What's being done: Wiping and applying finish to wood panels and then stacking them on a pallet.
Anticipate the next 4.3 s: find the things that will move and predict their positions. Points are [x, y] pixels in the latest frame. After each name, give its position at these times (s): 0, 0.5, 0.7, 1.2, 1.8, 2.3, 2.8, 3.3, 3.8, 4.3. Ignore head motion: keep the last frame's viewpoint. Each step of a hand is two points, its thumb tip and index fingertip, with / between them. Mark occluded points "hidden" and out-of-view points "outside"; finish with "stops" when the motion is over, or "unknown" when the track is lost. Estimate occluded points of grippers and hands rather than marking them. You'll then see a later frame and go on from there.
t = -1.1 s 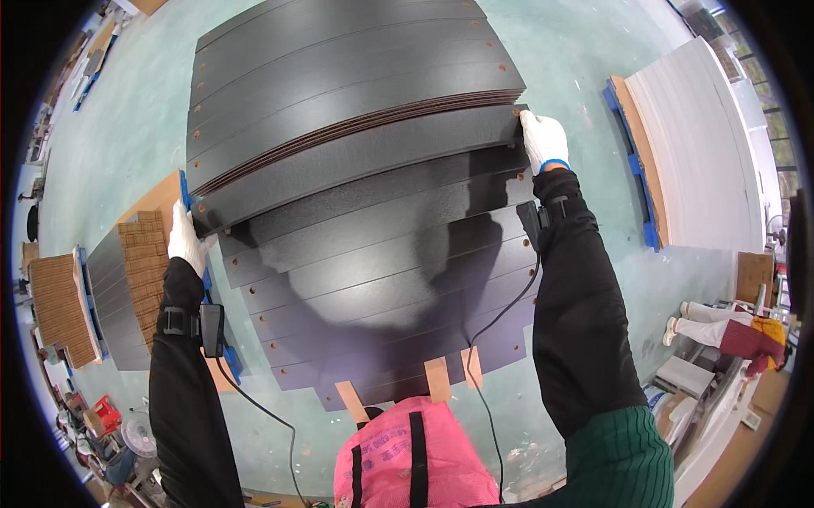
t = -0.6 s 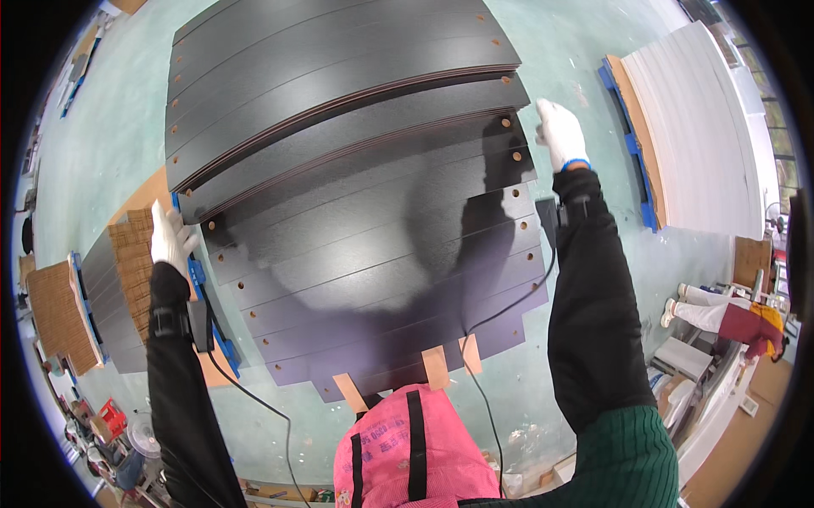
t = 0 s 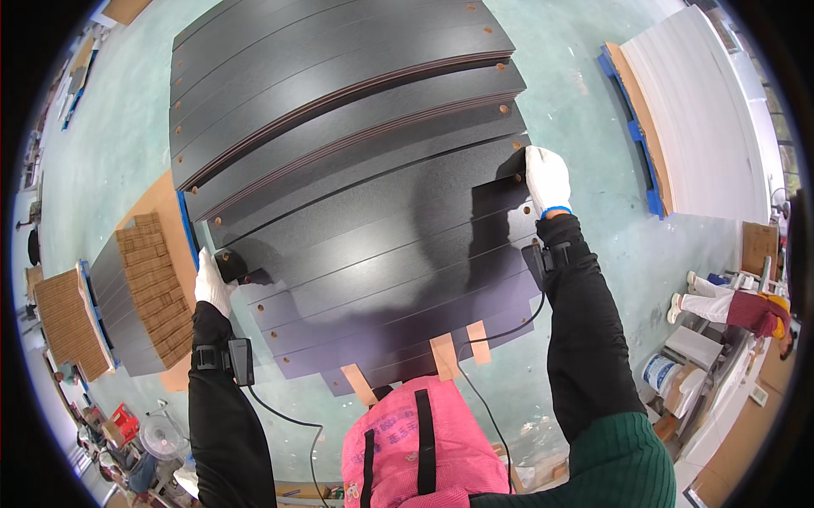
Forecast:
bundle of long dark wood panels: [371, 203] [352, 122] [346, 123] [362, 117] [349, 120] [361, 119] [361, 119] [361, 119] [352, 125] [349, 118]
bundle of long dark wood panels: hidden [376, 201] [376, 201] [376, 201] [376, 201] [378, 178] [375, 166] [370, 165] [356, 167] [356, 167]
left hand: [207, 248]/[225, 248] [156, 196]/[178, 203] [160, 181]/[178, 193] [157, 224]/[201, 230] [165, 190]/[182, 194] [196, 244]/[208, 238] [199, 224]/[222, 224] [193, 226]/[214, 228] [209, 205]/[201, 190] [196, 200]/[198, 199]
right hand: [533, 152]/[530, 158] [535, 69]/[536, 82] [521, 59]/[524, 74] [534, 91]/[495, 84] [525, 69]/[527, 75] [545, 131]/[537, 127] [535, 116]/[524, 123] [531, 110]/[525, 116] [531, 63]/[520, 64] [560, 62]/[548, 67]

